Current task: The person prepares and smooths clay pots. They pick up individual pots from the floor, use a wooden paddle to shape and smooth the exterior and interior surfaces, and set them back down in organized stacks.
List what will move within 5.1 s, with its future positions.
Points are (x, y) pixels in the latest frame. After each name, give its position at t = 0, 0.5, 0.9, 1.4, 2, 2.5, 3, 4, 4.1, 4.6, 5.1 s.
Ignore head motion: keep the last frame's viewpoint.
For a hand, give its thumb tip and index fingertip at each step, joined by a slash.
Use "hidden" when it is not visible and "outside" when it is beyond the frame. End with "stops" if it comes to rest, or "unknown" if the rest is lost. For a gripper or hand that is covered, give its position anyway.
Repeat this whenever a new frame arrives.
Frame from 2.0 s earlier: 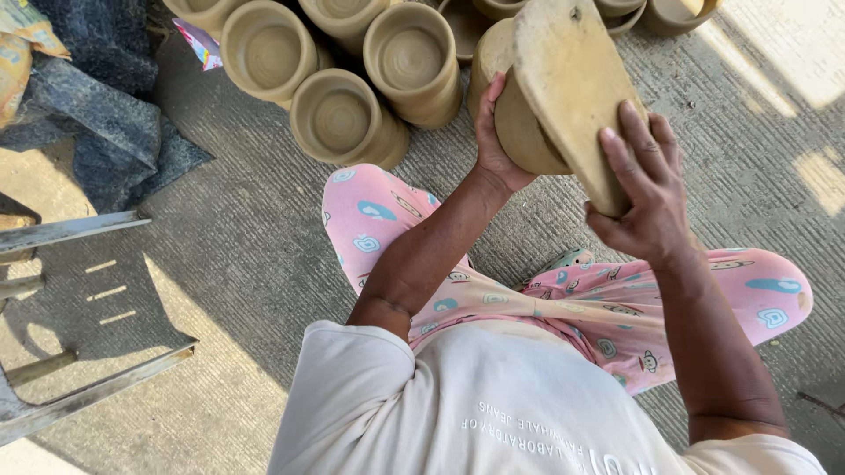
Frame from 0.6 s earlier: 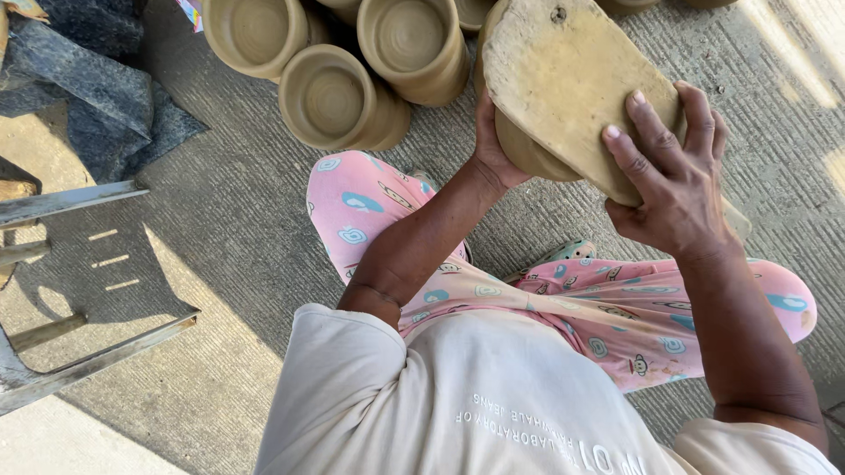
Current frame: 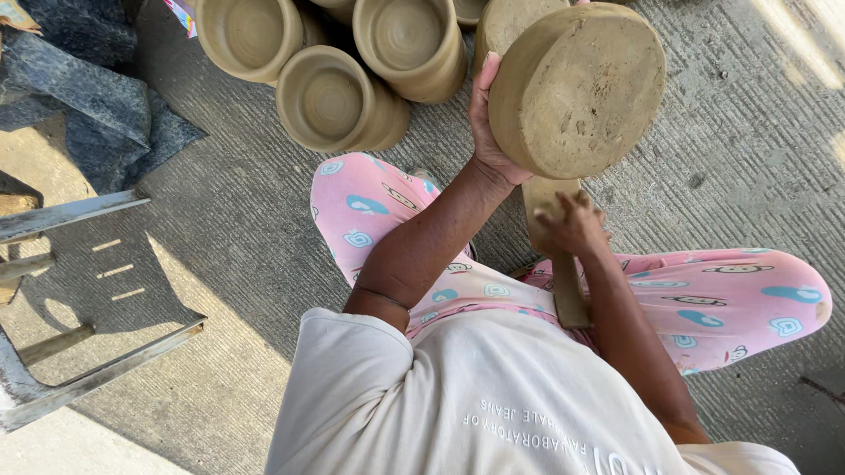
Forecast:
wooden paddle: (557, 237) (560, 230) (560, 230) (560, 230) (560, 230) (560, 230) (560, 198) (726, 135) (786, 109) (739, 116) (447, 282)
round clay pot: (577, 92) (562, 90) (642, 108) (574, 23) (529, 30) stops
low stool with red patterned cloth: hidden hidden hidden hidden hidden hidden hidden (428, 313) (428, 313) (428, 313) (446, 335)
left hand: (486, 60)/(562, 47) (488, 63)/(549, 53) (605, 113)/(571, 52) (548, 76)/(498, 36) (521, 80)/(472, 52) (522, 93)/(467, 33) (359, 244)/(361, 240) (443, 268)/(408, 245) (447, 293)/(409, 264) (443, 351)/(396, 392) (431, 376)/(439, 388)
right hand: (546, 211)/(576, 182) (570, 175)/(582, 98) (620, 166)/(702, 105) (626, 10)/outside outside (550, 148)/(586, 122) (530, 252)/(549, 193) (717, 168)/(738, 118) (800, 158)/(808, 110) (817, 157)/(759, 112) (505, 314)/(452, 268)

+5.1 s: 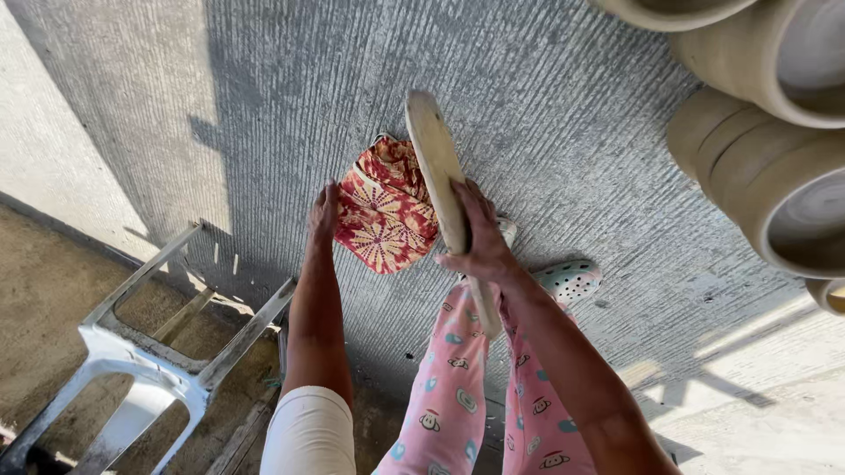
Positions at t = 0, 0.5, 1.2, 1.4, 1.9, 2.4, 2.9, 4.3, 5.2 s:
wooden paddle: (444, 191) (419, 172) (601, 258) (652, 268) (736, 374) (767, 354) stops
round clay pot: (812, 218) (812, 218) (812, 218) (812, 218) (812, 218) (812, 218) (812, 218) (639, 159) (630, 121)
stack of clay pots: (733, 158) (733, 158) (733, 158) hidden hidden hidden hidden (624, 101) (622, 85)
low stool with red patterned cloth: (387, 207) (381, 202) (619, 323) (683, 333) (708, 306) (693, 306) (722, 307) (744, 287) (744, 287)
left hand: (332, 183)/(325, 188) (342, 176)/(356, 181) (520, 263)/(553, 269) (580, 282)/(606, 287) (629, 303)/(592, 277) (640, 282)/(625, 241) (632, 252)/(601, 207) (543, 100)/(545, 76) (523, 83)/(531, 85)
right hand: (443, 266)/(460, 186) (398, 225)/(429, 160) (578, 322)/(594, 242) (633, 334)/(638, 262) (664, 410)/(726, 401) (698, 342)/(709, 337) (717, 316)/(785, 331) (669, 110)/(609, 99) (638, 73)/(620, 57)

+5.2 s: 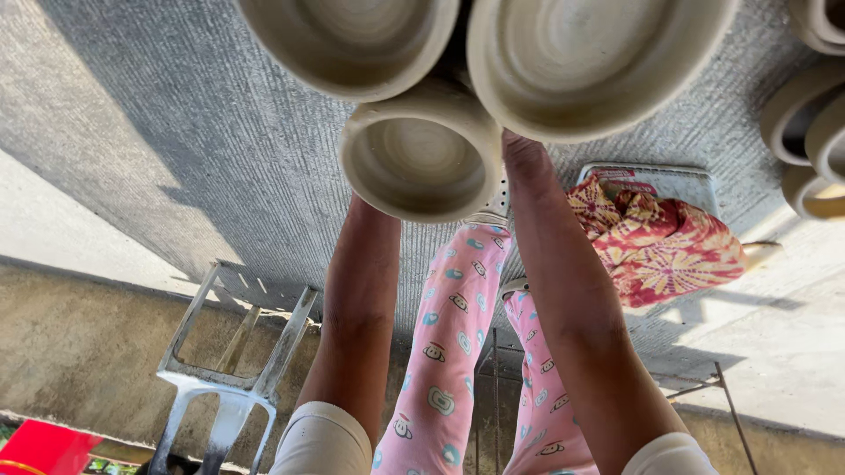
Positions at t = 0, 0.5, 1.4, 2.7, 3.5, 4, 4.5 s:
wooden paddle: (758, 253) (758, 253) (758, 253) outside outside outside outside
round clay pot: (420, 156) (424, 174) stops
stack of clay pots: (442, 90) (501, 139) stops
low stool with red patterned cloth: (654, 237) (660, 247) (627, 260) (692, 297) stops
left hand: (392, 81)/(411, 70) (588, 245)/(563, 173) (567, 253)/(559, 228) (576, 285)/(563, 223) (705, 319)/(669, 265) outside outside
right hand: (485, 47)/(476, 24) (733, 255)/(772, 253) (660, 266)/(655, 247) (746, 458)/(807, 466) outside outside outside

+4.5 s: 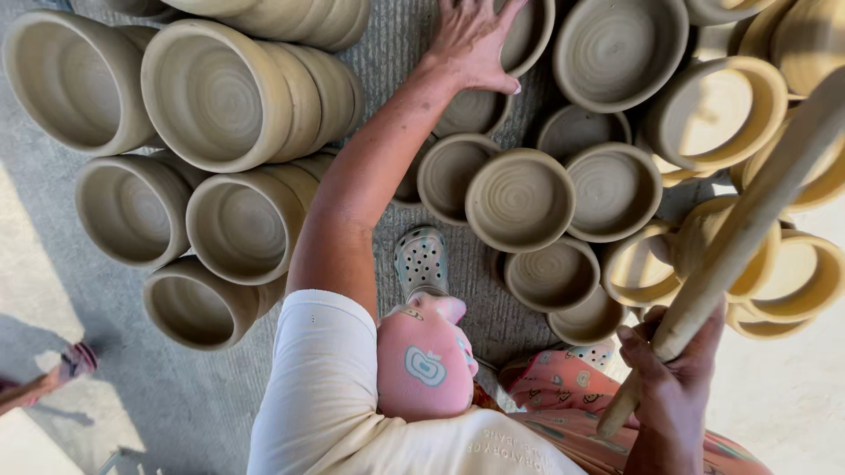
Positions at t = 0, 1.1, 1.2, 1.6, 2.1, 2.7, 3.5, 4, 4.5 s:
wooden paddle: (746, 231) (635, 168) stops
round clay pot with rough base: (512, 29) (558, 221) (557, 233) (581, 239) (554, 250) (510, 257) (499, 243) (509, 242) (506, 237)
left hand: (507, 88)/outside (531, 234)/(590, 129) (533, 265)/(595, 137) (533, 293)/(578, 168) (503, 304)/(530, 150) (460, 301)/(507, 169) (453, 271)/(510, 153) (464, 315)/(493, 173) (469, 272)/(506, 155)
right hand: (626, 339)/(695, 285) (499, 312)/(693, 197) (503, 320)/(669, 203) (568, 297)/(646, 219) (536, 329)/(606, 180) (499, 307)/(560, 248) (469, 308)/(557, 228) (502, 314)/(569, 175) (480, 299)/(564, 209)

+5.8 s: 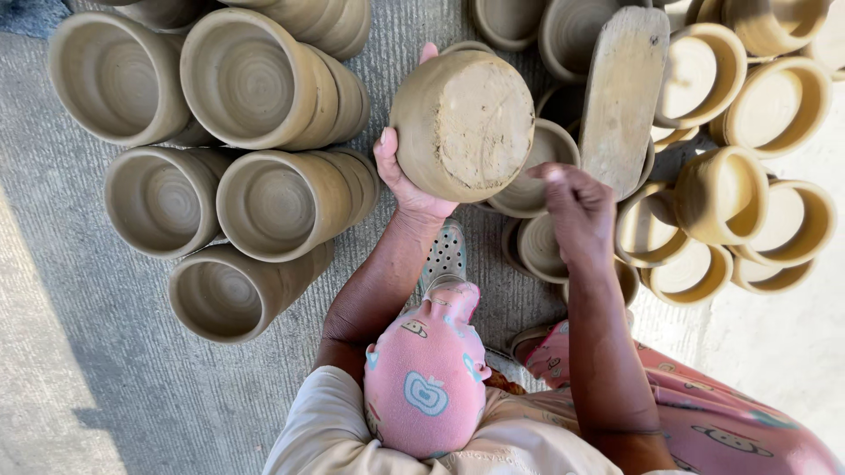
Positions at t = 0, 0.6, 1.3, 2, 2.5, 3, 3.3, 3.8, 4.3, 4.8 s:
wooden paddle: (621, 112) (621, 112) (621, 112) (621, 112) (621, 112) (621, 112) (621, 112) (619, 121) (623, 117) (661, 110)
round clay pot with rough base: (462, 125) (478, 132) (524, 160) (514, 152) (515, 148) (522, 160) (495, 136) (460, 112) (451, 108) (461, 112)
left hand: (382, 131)/(428, 58) (406, 119)/(441, 59) (495, 220)/(507, 109) (480, 182)/(498, 89) (468, 191)/(490, 75) (480, 201)/(514, 98) (443, 155)/(489, 83) (381, 114)/(444, 82) (374, 112)/(435, 77) (384, 111)/(444, 80)
right hand: (549, 171)/(534, 174) (509, 174)/(560, 66) (567, 126)/(579, 93) (524, 189)/(567, 118) (504, 233)/(574, 89) (542, 161)/(585, 106) (573, 135)/(629, 100) (559, 176)/(626, 139) (576, 212)/(621, 175) (610, 232)/(658, 169)

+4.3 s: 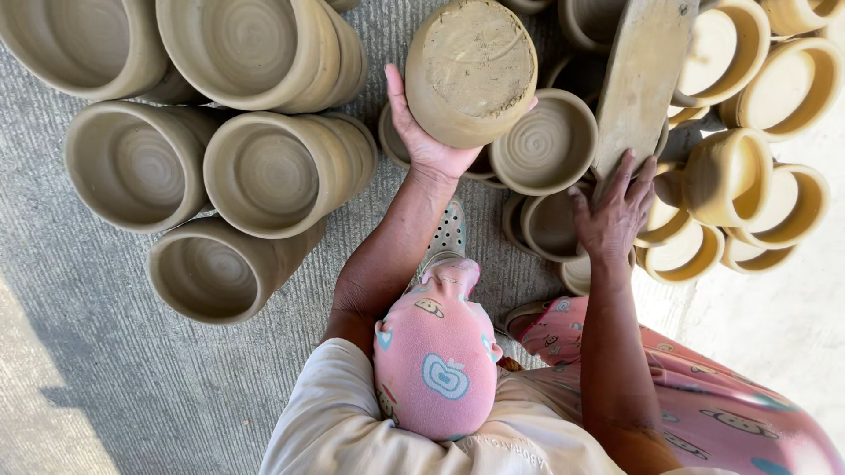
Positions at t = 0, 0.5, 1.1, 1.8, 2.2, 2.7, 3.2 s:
wooden paddle: (640, 92) (677, 98) (507, 87) (476, 93) (702, 111) (634, 84) (516, 80)
round clay pot with rough base: (470, 73) (480, 78) (466, 80) (448, 110) (504, 45) (484, 81) (465, 95)
left hand: (385, 73)/(454, 36) (396, 72)/(463, 40) (412, 68)/(473, 44) (407, 78)/(456, 51) (407, 80)/(464, 36) (401, 79)/(476, 44) (429, 83)/(476, 55)
right hand: (583, 190)/(633, 153) (631, 213)/(698, 150) (562, 212)/(568, 140) (545, 208)/(533, 143) (632, 189)/(729, 138) (603, 209)/(672, 148) (552, 213)/(561, 141)

